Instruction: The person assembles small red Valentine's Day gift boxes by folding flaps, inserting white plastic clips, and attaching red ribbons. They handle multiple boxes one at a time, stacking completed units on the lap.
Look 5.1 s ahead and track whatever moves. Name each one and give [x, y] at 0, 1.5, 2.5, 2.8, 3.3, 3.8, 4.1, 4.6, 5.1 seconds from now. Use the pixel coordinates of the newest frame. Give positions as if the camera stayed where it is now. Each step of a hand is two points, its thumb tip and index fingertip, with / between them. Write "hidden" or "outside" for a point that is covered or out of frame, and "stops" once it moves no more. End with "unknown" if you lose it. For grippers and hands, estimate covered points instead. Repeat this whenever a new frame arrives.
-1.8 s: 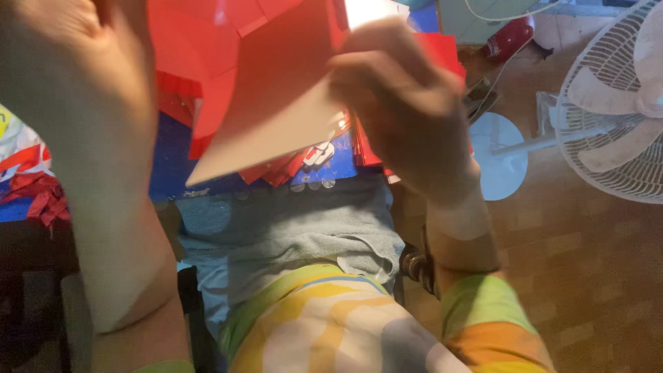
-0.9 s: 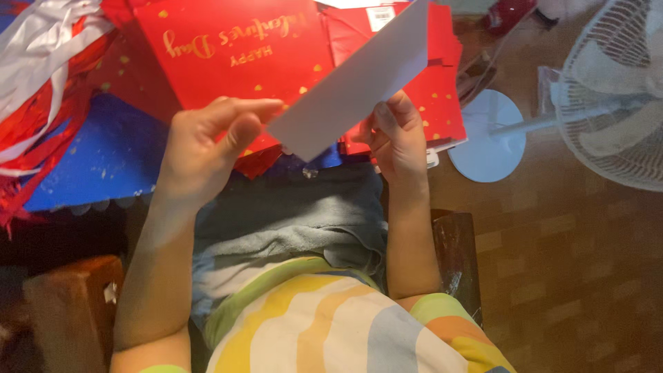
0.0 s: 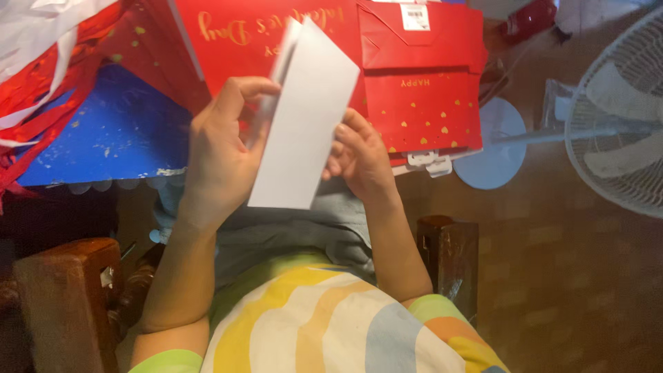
red Valentine's Day gift bag: [254, 41] [254, 41] [276, 70] [279, 75] [283, 80] [286, 84] [286, 86] [335, 76] [432, 89]
white paper insert: [306, 119] outside stops
left hand: [282, 126]/[278, 92] [217, 32]/outside unknown
right hand: [338, 127]/[325, 119] outside outside outside [366, 15]/outside [313, 138]/[337, 76] [329, 119]/[358, 71] [415, 93]/[418, 72] [478, 108]/[484, 99]

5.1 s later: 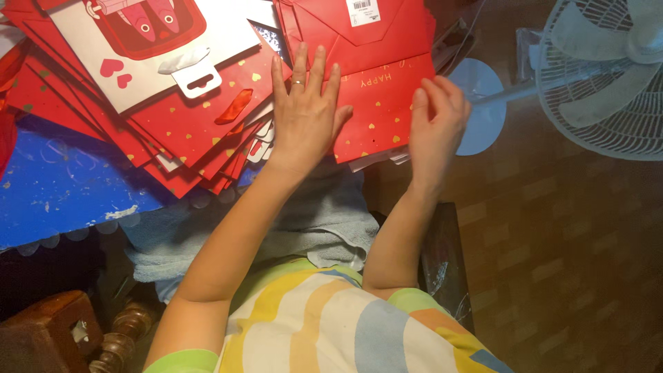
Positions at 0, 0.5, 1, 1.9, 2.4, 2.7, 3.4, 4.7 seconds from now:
white sardine-print gift bag: [155, 31] [155, 31] [144, 33] [184, 116] [188, 121] [193, 121] [206, 113] [153, 60]
white ribbon handle: [184, 60] [173, 60] [161, 60] hidden hidden hidden [232, 152] [170, 105]
left hand: [353, 106]/[337, 57] [246, 91]/[211, 47] [164, 87]/[144, 60] [229, 205]/[216, 190] [226, 208]/[212, 192] [226, 205]/[213, 188] [241, 187]/[231, 162] [135, 142]/[132, 126]
right hand: [419, 90]/[424, 78] [274, 111]/[272, 88] [203, 129]/[191, 106] [168, 108]/[169, 86] [178, 91]/[181, 92] [193, 82]/[196, 80] [298, 176]/[292, 168] [198, 156]/[202, 146]

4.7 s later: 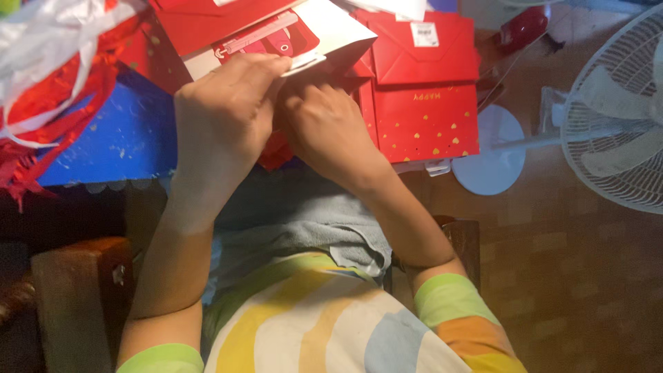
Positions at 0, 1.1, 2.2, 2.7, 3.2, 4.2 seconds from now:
white sardine-print gift bag: [269, 36] [302, 19] outside [277, 46] [272, 24] [274, 64]
white paper insert: hidden hidden [460, 80] outside outside hidden
white ribbon handle: [300, 62] hidden hidden hidden [313, 102] [309, 110]
left hand: [271, 83]/[279, 67] outside outside outside [305, 137]/[300, 113] [313, 120]/[304, 107]
right hand: [289, 118]/[292, 112] outside [507, 5]/outside [424, 14]/[412, 6] [384, 37]/[367, 26] [330, 138]/[326, 126]

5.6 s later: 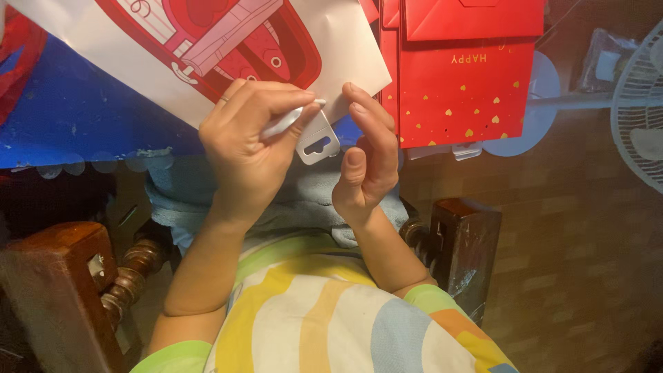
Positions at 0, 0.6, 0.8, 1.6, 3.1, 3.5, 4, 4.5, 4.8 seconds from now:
white sardine-print gift bag: [223, 36] [224, 39] [223, 40] [226, 44] [234, 47] [240, 45] [208, 31] [215, 43] [214, 44]
white ribbon handle: [282, 122] [285, 114] [281, 125] [274, 124] [275, 127] [279, 124] [247, 94] [169, 87] [166, 85]
left hand: [316, 106]/[303, 97] [329, 119]/[310, 84] [323, 112]/[311, 101] [314, 109]/[307, 98] [307, 104]/[288, 106] [311, 103]/[292, 107] [269, 87]/[239, 68] [303, 139]/[298, 116] [300, 127]/[295, 119]
right hand: [357, 154]/[359, 110] [358, 183]/[391, 125] [355, 186]/[386, 126] [344, 119]/[346, 97] [343, 113]/[349, 90] [351, 113]/[350, 91] [392, 123]/[373, 75] [357, 104]/[363, 70] [328, 121]/[341, 92]

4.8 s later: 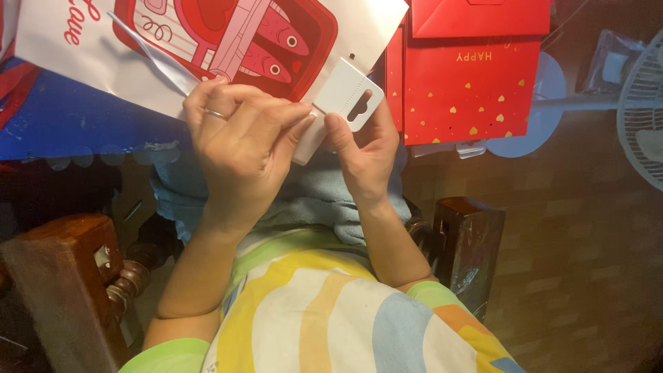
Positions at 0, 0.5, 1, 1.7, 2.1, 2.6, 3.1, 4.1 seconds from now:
white sardine-print gift bag: [223, 36] [226, 35] [226, 35] [230, 34] [230, 34] [222, 34] [228, 31] [242, 31]
white ribbon handle: [176, 75] [180, 78] [183, 76] [193, 81] [193, 81] [219, 83] [230, 85] [249, 95]
left hand: [306, 120]/[301, 111] [314, 129]/[296, 101] [321, 128]/[305, 115] [326, 134]/[309, 111] [319, 122]/[309, 113] [301, 111]/[289, 104] [295, 106]/[284, 98] [303, 112]/[282, 112]
right hand: [334, 115]/[347, 87] [338, 113]/[349, 95] [341, 114]/[351, 94] [342, 114]/[355, 94] [340, 116]/[350, 95] [328, 135]/[336, 95] [318, 122]/[328, 107] [327, 122]/[328, 96]

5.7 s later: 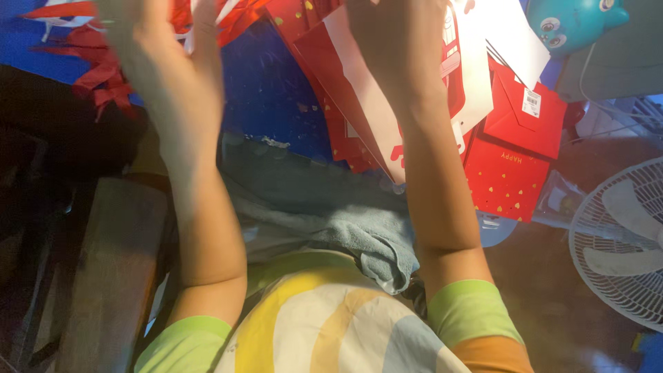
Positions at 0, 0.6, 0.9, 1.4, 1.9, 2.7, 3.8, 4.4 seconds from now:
white sardine-print gift bag: [451, 73] [418, 85] [429, 82] [437, 90] [451, 98] [418, 90] [436, 97] [450, 101]
white ribbon handle: hidden hidden hidden hidden [453, 160] hidden [436, 170] [441, 157]
left hand: [214, 7]/outside [359, 87]/[349, 40] [371, 94]/[381, 56] [388, 87]/[398, 47] [432, 138]/[446, 136] [445, 155]/[435, 148] [442, 152]/[451, 145] [465, 153]/[457, 145]
right hand: outside [394, 109]/[405, 78] [382, 122]/[399, 83] [406, 177]/[422, 138] [518, 152]/[526, 133] [474, 149]/[492, 128] [449, 160]/[458, 152] [455, 175]/[466, 167]

